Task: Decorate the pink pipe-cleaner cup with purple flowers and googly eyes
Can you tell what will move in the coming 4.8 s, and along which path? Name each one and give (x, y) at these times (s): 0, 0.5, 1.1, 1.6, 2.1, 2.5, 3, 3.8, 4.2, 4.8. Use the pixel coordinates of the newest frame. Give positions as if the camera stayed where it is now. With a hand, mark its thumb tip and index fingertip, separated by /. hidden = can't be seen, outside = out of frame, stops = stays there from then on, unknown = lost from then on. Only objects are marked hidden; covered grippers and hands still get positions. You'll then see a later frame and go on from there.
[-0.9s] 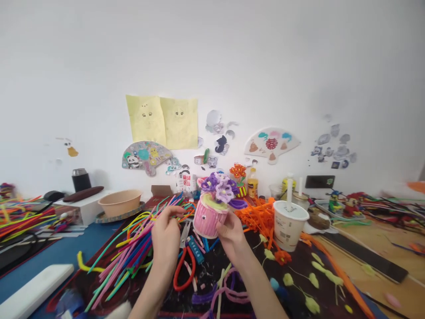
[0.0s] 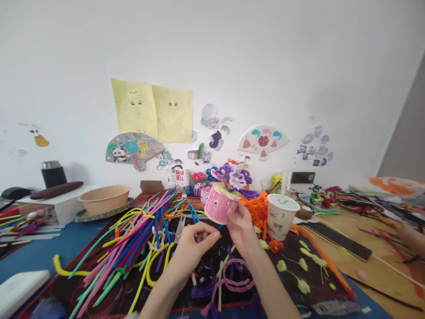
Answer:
pink pipe-cleaner cup with purple flowers: (222, 199) (222, 200) (232, 196) (224, 200) (222, 201) (226, 200) (222, 202) stops
left hand: (221, 232)/(219, 238) (220, 233)/(218, 240) (191, 226)/(194, 234) (205, 218)/(208, 223) (208, 226)/(209, 234) (206, 232)/(205, 249) (203, 220)/(204, 219) (212, 234)/(213, 243) (214, 227)/(214, 231) (223, 252)/(224, 263)
right hand: (228, 209)/(228, 197) (228, 209)/(227, 197) (239, 202)/(235, 192) (234, 206)/(227, 196) (232, 207)/(227, 198) (238, 205)/(232, 199) (234, 208)/(226, 201) (235, 207)/(229, 201) (232, 209)/(226, 201) (233, 207)/(226, 197)

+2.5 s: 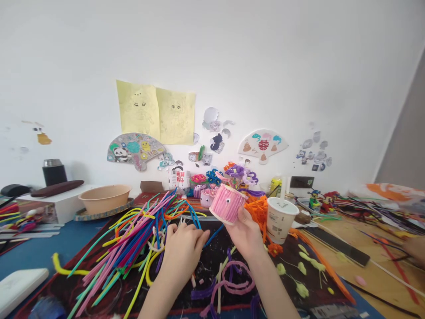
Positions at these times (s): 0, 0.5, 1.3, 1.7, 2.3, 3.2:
pink pipe-cleaner cup with purple flowers: (228, 201) (224, 203) (225, 203) (223, 204) (223, 204) (216, 211)
left hand: (207, 233)/(206, 250) (205, 220)/(205, 220) (213, 235)/(214, 245) (216, 227)/(215, 232) (224, 253)/(225, 264) unknown
right hand: (239, 206)/(233, 201) (235, 209)/(227, 203) (236, 208)/(231, 203) (234, 210)/(227, 202) (234, 208)/(227, 199) (225, 218)/(220, 205)

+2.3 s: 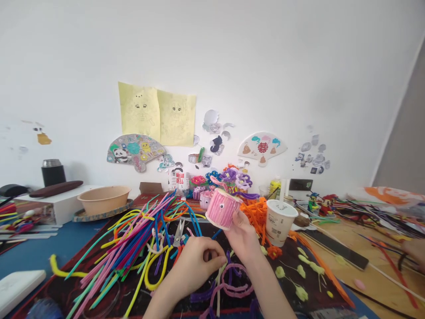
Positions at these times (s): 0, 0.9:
pink pipe-cleaner cup with purple flowers: (223, 206) (217, 212)
right hand: (234, 209)/(228, 200) (226, 219)/(220, 207)

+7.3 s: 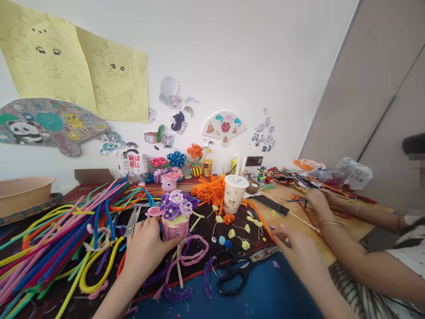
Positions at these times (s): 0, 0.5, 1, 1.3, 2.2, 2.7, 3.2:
left hand: (176, 235)/(160, 226) (165, 250)/(160, 222) (147, 251)/(156, 240) (145, 250)/(157, 248) (160, 256)/(162, 263) (160, 260)/(161, 262) (172, 253)/(172, 264)
right hand: (276, 236)/(272, 236) (269, 239)/(266, 243) (255, 231)/(252, 230) (230, 232)/(226, 230) (171, 255)/(164, 256) (181, 258)/(176, 267) (181, 266)/(173, 268)

